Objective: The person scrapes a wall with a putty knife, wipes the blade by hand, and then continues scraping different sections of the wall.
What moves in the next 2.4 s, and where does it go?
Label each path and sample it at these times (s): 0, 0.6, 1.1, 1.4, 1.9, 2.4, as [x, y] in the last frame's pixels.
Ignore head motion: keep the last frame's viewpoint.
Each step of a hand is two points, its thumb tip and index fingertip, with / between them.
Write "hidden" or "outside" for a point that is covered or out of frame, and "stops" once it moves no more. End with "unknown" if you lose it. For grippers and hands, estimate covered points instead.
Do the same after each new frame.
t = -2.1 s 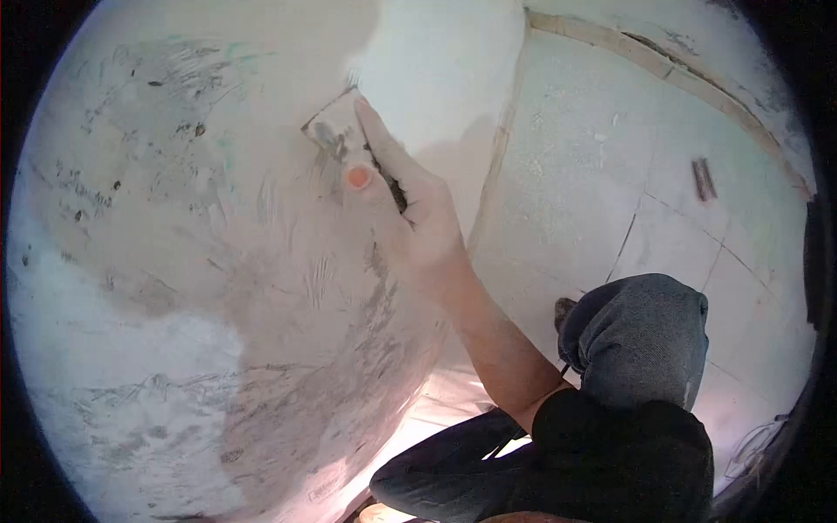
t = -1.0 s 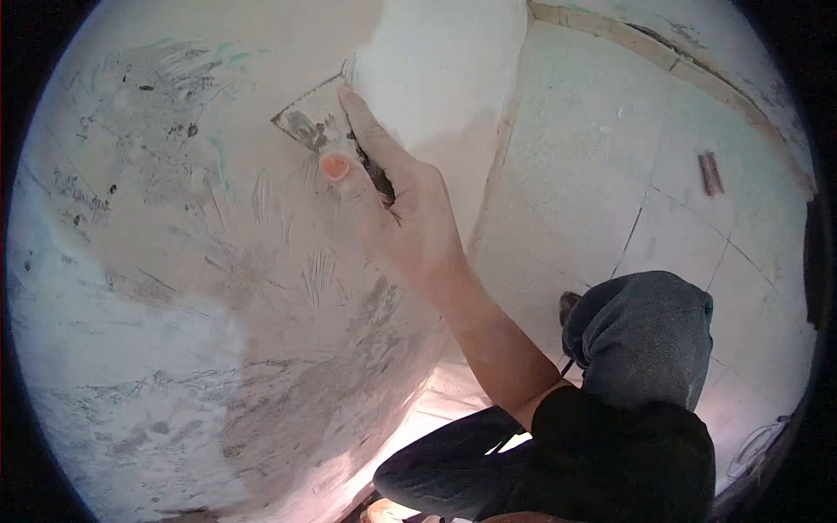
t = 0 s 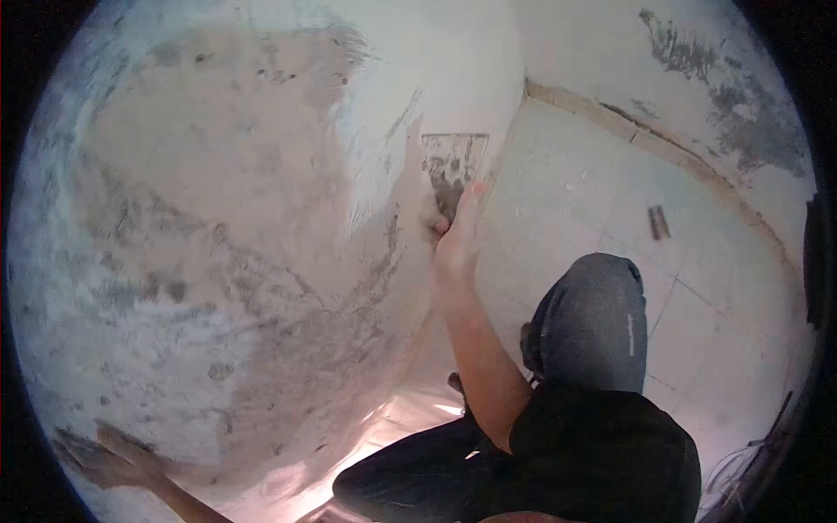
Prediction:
metal putty knife: [451, 177] [323, 420] [350, 429] [352, 424] [356, 423] [341, 451]
right hand: [476, 180]/[441, 175] [343, 430]/[326, 388] [370, 434]/[397, 433] [377, 432]/[397, 429] [364, 449]/[334, 413] [336, 470]/[338, 430]

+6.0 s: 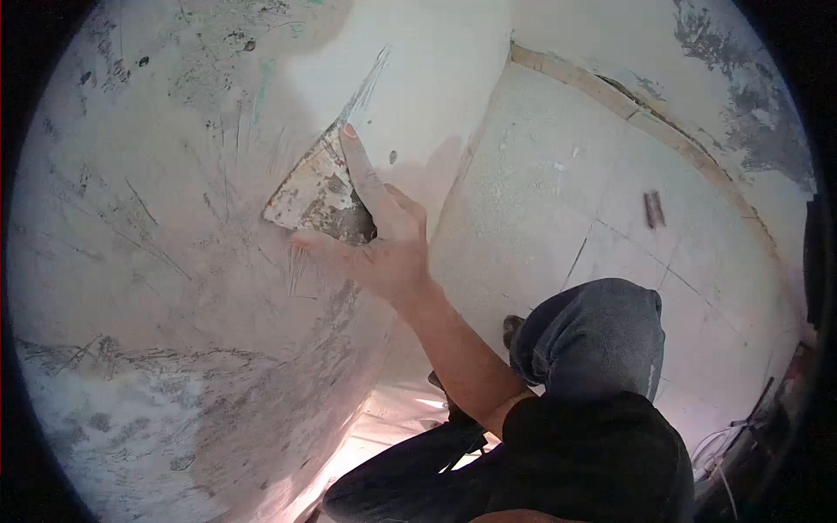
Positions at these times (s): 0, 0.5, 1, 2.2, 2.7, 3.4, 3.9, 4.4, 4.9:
metal putty knife: hidden hidden hidden [369, 484] [339, 439] [377, 426] [383, 415] [378, 417] [361, 444]

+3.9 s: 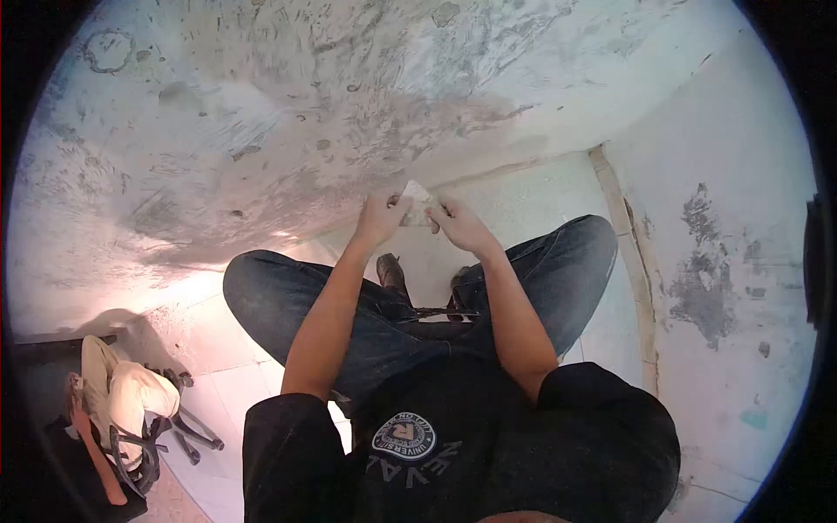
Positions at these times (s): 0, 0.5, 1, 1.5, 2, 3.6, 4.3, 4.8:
metal putty knife: [416, 205] [422, 197] [408, 194] [404, 195] hidden [411, 151] [422, 177] [418, 183]
left hand: [408, 199]/[407, 197] [407, 181]/[420, 187] [399, 165]/[415, 175] [401, 166]/[414, 176] [439, 179]/[433, 168] [391, 181]/[406, 182] [401, 187]/[407, 195] [403, 191]/[411, 201]
right hand: [427, 208]/[426, 216] [430, 195]/[428, 204] [422, 190]/[435, 212] [420, 193]/[432, 211] [449, 180]/[440, 176] [698, 161]/[693, 150] [643, 285]/[643, 293] [645, 253]/[640, 254]

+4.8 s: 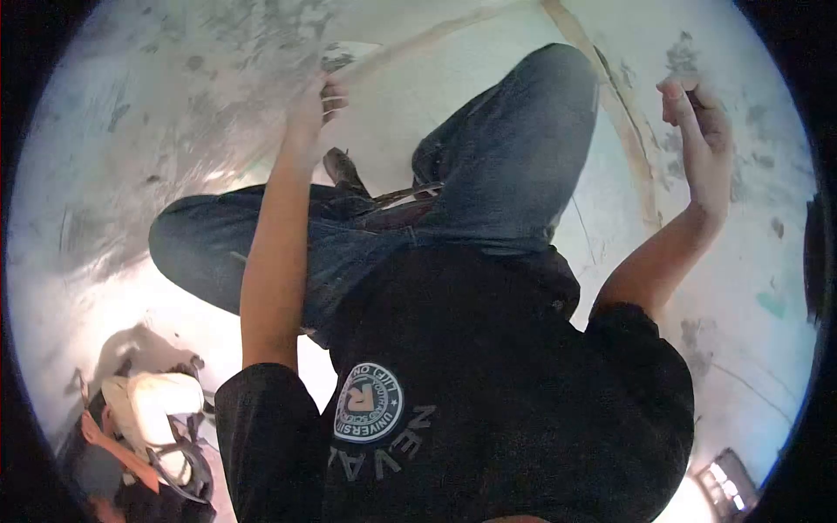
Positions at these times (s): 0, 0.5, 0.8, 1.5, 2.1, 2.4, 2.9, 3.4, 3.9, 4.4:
left hand: [323, 74]/[339, 82] [321, 65]/[339, 75] [349, 55]/[358, 66] [304, 75]/[309, 89] [299, 39]/[320, 45] [260, 59]/[315, 53] [237, 67]/[270, 56] [249, 64]/[275, 54] [255, 73]/[286, 62] [265, 58]/[271, 61]
right hand: [664, 88]/[656, 90] [399, 76]/[410, 77] [405, 57]/[423, 57] [319, 95]/[307, 76] [321, 35]/[314, 30] [276, 90]/[264, 76] [265, 100]/[256, 93] [276, 121]/[266, 102] [285, 124]/[273, 98] [279, 125]/[267, 94]

